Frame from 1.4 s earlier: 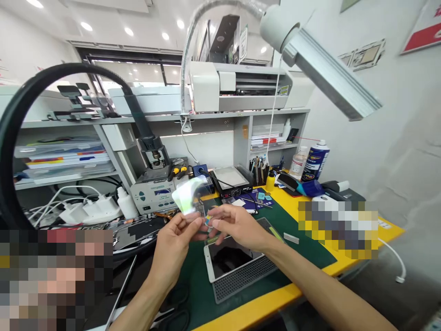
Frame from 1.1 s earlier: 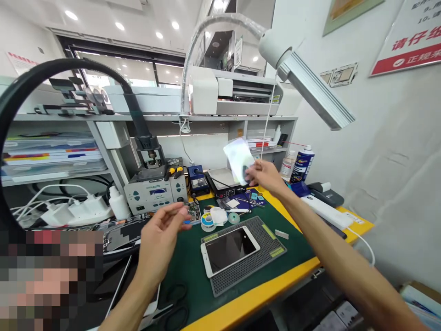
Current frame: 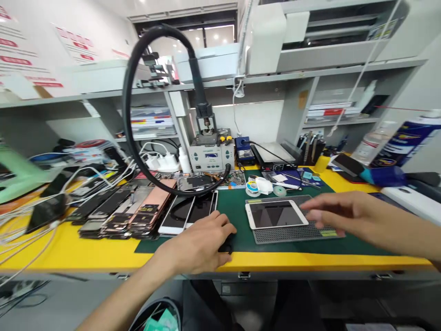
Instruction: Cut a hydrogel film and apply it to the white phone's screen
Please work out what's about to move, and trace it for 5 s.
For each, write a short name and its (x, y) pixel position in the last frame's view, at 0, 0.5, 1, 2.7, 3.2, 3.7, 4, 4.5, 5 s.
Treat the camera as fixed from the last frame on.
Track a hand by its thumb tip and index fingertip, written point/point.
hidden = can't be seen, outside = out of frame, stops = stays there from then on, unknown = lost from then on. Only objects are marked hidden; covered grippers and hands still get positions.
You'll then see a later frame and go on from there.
black scissors: (226, 245) (253, 186) (384, 150) (321, 139) hidden hidden hidden hidden hidden
left hand: (229, 256)/(236, 240) (276, 191)/(257, 168) (367, 165)/(335, 138) (265, 223)/(265, 204) (273, 240)/(265, 208) (267, 227)/(265, 200) (267, 223)/(265, 196) stops
right hand: (310, 211)/(303, 206) (324, 224)/(303, 200) (354, 160)/(361, 167) (318, 130)/(322, 126) unknown

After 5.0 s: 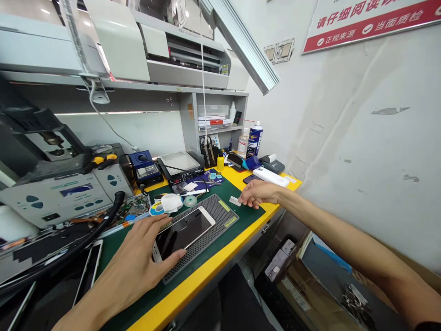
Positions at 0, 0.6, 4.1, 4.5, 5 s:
small white scraper: (235, 200) (227, 188) hidden hidden hidden
white phone: (183, 233) (183, 233) (185, 234) (195, 183) (203, 179)
gray perforated silicone pad: (194, 236) (194, 236) (194, 236) (194, 236) (201, 223)
left hand: (179, 248)/(172, 220) (253, 219)/(235, 215) (109, 300)/(113, 298) (156, 286)/(158, 280) (168, 275)/(178, 256)
right hand: (237, 203)/(242, 205) (230, 188)/(229, 189) (201, 243)/(189, 222) (208, 199)/(199, 182) (210, 187)/(204, 177)

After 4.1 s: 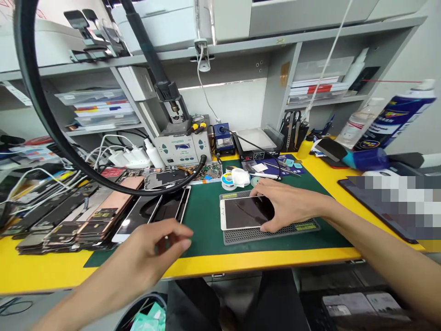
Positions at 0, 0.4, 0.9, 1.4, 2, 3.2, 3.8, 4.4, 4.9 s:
white phone: (249, 212) (276, 166) (286, 163) (278, 174) (293, 164) (238, 218) (233, 220) (235, 216) (235, 216)
white cleaning cloth: (240, 177) (240, 177) (240, 177) (239, 176) (232, 151) (229, 159) stops
gray perforated silicone pad: (267, 218) (267, 218) (268, 211) (246, 222) stops
left hand: (191, 231)/(193, 230) (220, 242)/(221, 237) (228, 238)/(238, 228) (229, 177)/(224, 181) (233, 152)/(228, 149) (197, 180)/(201, 182) (210, 235)/(220, 203) (212, 232)/(220, 197) (213, 231)/(221, 197)
right hand: (263, 229)/(253, 202) (284, 189)/(277, 165) (292, 176)/(283, 161) (286, 190)/(279, 173) (299, 176)/(285, 162) (251, 238)/(240, 208) (252, 240)/(234, 199) (264, 233)/(247, 194) (262, 201)/(255, 198)

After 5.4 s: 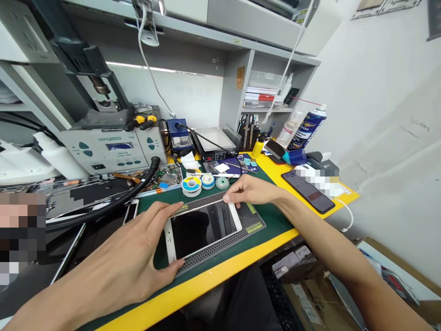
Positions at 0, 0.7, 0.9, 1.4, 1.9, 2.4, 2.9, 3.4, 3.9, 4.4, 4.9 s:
white cleaning cloth: (189, 161) (189, 161) (189, 161) (189, 165) (189, 163) (177, 156) (168, 219) (169, 223) (166, 220) (166, 222) (164, 224)
left hand: (179, 254)/(182, 207) (180, 258)/(186, 215) (181, 256)/(185, 215) (174, 254)/(180, 224) (172, 251)/(179, 219) (159, 219)/(164, 199) (157, 207)/(169, 217) (166, 213)/(170, 223) (161, 208)/(162, 222) (162, 206)/(161, 219) (166, 209)/(164, 219)
right hand: (224, 204)/(230, 210) (231, 159)/(235, 167) (202, 169)/(205, 168) (180, 166)/(184, 159) (182, 164)/(186, 160) (170, 152)/(176, 155) (177, 201)/(180, 198) (166, 216)/(177, 214) (163, 219)/(174, 221) (169, 218)/(185, 220) (173, 218)/(181, 221)

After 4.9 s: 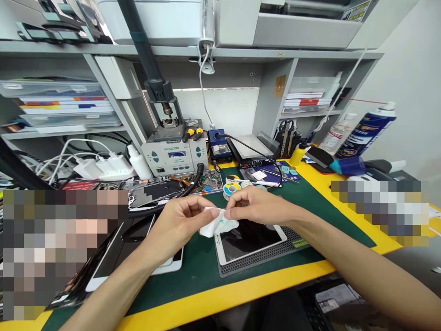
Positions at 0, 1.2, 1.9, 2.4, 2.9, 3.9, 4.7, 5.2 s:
white cleaning cloth: (218, 222) (225, 215) (266, 226) (262, 223) (242, 217) (240, 221) (251, 234) (257, 240)
left hand: (222, 210)/(217, 218) (221, 207)/(216, 213) (222, 260)/(225, 215) (223, 261)/(224, 214) (224, 262)/(226, 216) (223, 260)/(218, 231) (219, 271)/(221, 237) (220, 270)/(221, 236)
right hand: (224, 218)/(230, 222) (221, 207)/(223, 209) (272, 260)/(261, 231) (264, 257)/(259, 223) (241, 248)/(241, 216) (241, 258)/(239, 223) (256, 277)/(249, 237) (268, 279)/(255, 240)

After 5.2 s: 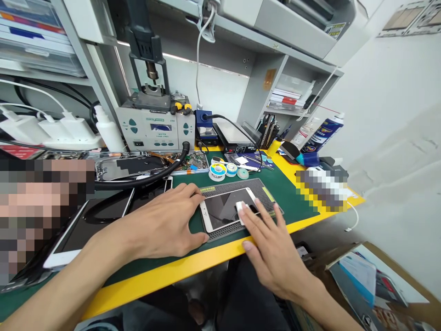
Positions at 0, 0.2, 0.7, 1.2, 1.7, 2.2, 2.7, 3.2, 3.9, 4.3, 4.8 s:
white cleaning cloth: (240, 210) (253, 205) (223, 216) (258, 206) (244, 186) (217, 195) (208, 209) (216, 216) (255, 200) (244, 189) (215, 198)
left hand: (207, 235)/(207, 209) (207, 235)/(207, 209) (207, 232)/(206, 206) (212, 230)/(203, 204) (211, 226)/(204, 206) (203, 227)/(207, 199) (190, 196)/(200, 191) (190, 194)/(198, 191) (192, 197)/(196, 196) (196, 195)/(195, 195) (196, 193)/(196, 194)
right hand: (246, 241)/(238, 212) (258, 232)/(250, 206) (227, 253)/(218, 222) (262, 229)/(255, 206) (245, 208)/(242, 189) (214, 227)/(214, 199) (203, 249)/(201, 213) (220, 255)/(208, 225) (260, 225)/(251, 203) (245, 212)/(242, 191) (211, 230)/(210, 202)

